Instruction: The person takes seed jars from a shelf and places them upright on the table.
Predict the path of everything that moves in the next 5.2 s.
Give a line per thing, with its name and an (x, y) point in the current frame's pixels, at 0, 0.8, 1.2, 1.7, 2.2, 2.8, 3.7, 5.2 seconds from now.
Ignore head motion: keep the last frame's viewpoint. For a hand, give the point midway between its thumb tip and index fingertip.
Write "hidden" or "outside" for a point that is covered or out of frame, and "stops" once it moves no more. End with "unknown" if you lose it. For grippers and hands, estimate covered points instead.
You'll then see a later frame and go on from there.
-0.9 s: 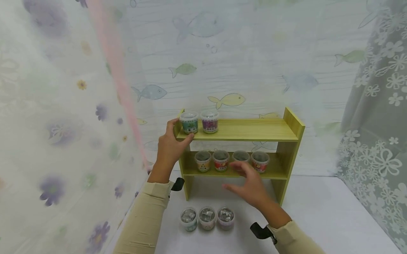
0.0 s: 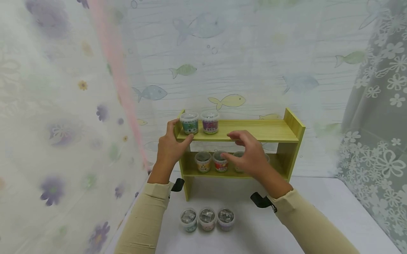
purple-label seed jar: (210, 123) (210, 123) (210, 123) (210, 123) (212, 124) (216, 124) (218, 125) (226, 129)
right hand: (223, 145) (215, 124) (212, 119) (208, 116) (209, 117) (213, 118) (216, 118) (223, 121)

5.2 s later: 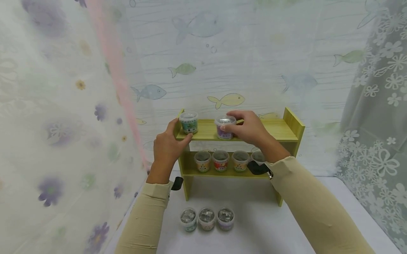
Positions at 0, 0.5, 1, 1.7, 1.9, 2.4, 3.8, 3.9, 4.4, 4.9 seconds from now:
purple-label seed jar: (225, 128) (230, 133) (237, 146) (245, 176) (246, 185) (248, 202) (245, 219) stops
right hand: (222, 120) (227, 126) (235, 140) (243, 172) (244, 181) (246, 198) (243, 216) (242, 216) (242, 217) (241, 208)

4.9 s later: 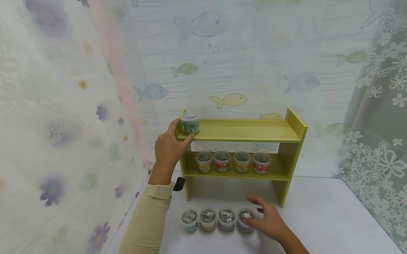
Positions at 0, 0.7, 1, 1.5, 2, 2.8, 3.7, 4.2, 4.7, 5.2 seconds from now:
right hand: (242, 208) (236, 192) (233, 186) (230, 174) (226, 160) (214, 138) (202, 124) (201, 122) (192, 115) (190, 116)

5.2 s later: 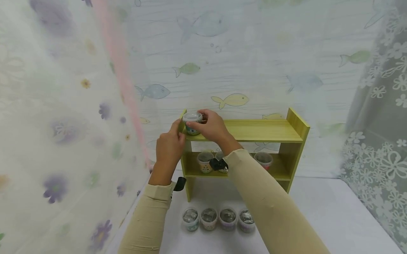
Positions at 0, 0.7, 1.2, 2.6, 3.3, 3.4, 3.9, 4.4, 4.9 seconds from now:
teal-label seed jar: (193, 123) (200, 126) (205, 128) (223, 133) (236, 146) (240, 149) (253, 171) (276, 199) (284, 211)
left hand: (179, 126) (178, 126) (178, 126) (178, 126) (178, 126) (178, 126) (178, 131) (177, 138) (177, 138)
right hand: (191, 117) (197, 119) (202, 123) (220, 128) (233, 141) (235, 144) (249, 167) (269, 192) (278, 206)

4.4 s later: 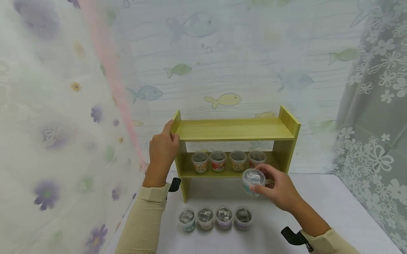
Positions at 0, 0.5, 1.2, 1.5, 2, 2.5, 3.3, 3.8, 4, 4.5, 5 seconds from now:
teal-label seed jar: (254, 181) (263, 195) (265, 204) (265, 209) (264, 215) stops
right hand: (250, 177) (260, 192) (265, 203) (265, 206) (263, 212) (263, 214) (262, 207) (262, 185) (261, 175) (257, 157) (255, 156)

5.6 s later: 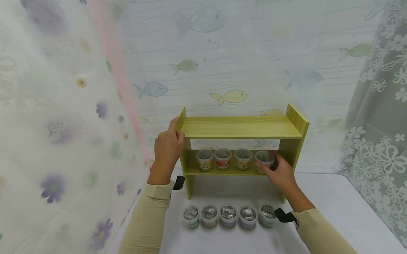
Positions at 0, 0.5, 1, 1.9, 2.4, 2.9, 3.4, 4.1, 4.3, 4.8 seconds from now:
red-label seed jar: (265, 162) (263, 168) (251, 178) (213, 210) (198, 226) (190, 237) (189, 235) stops
right hand: (261, 157) (259, 166) (247, 175) (209, 207) (194, 225) (186, 236) (185, 233) (186, 231) stops

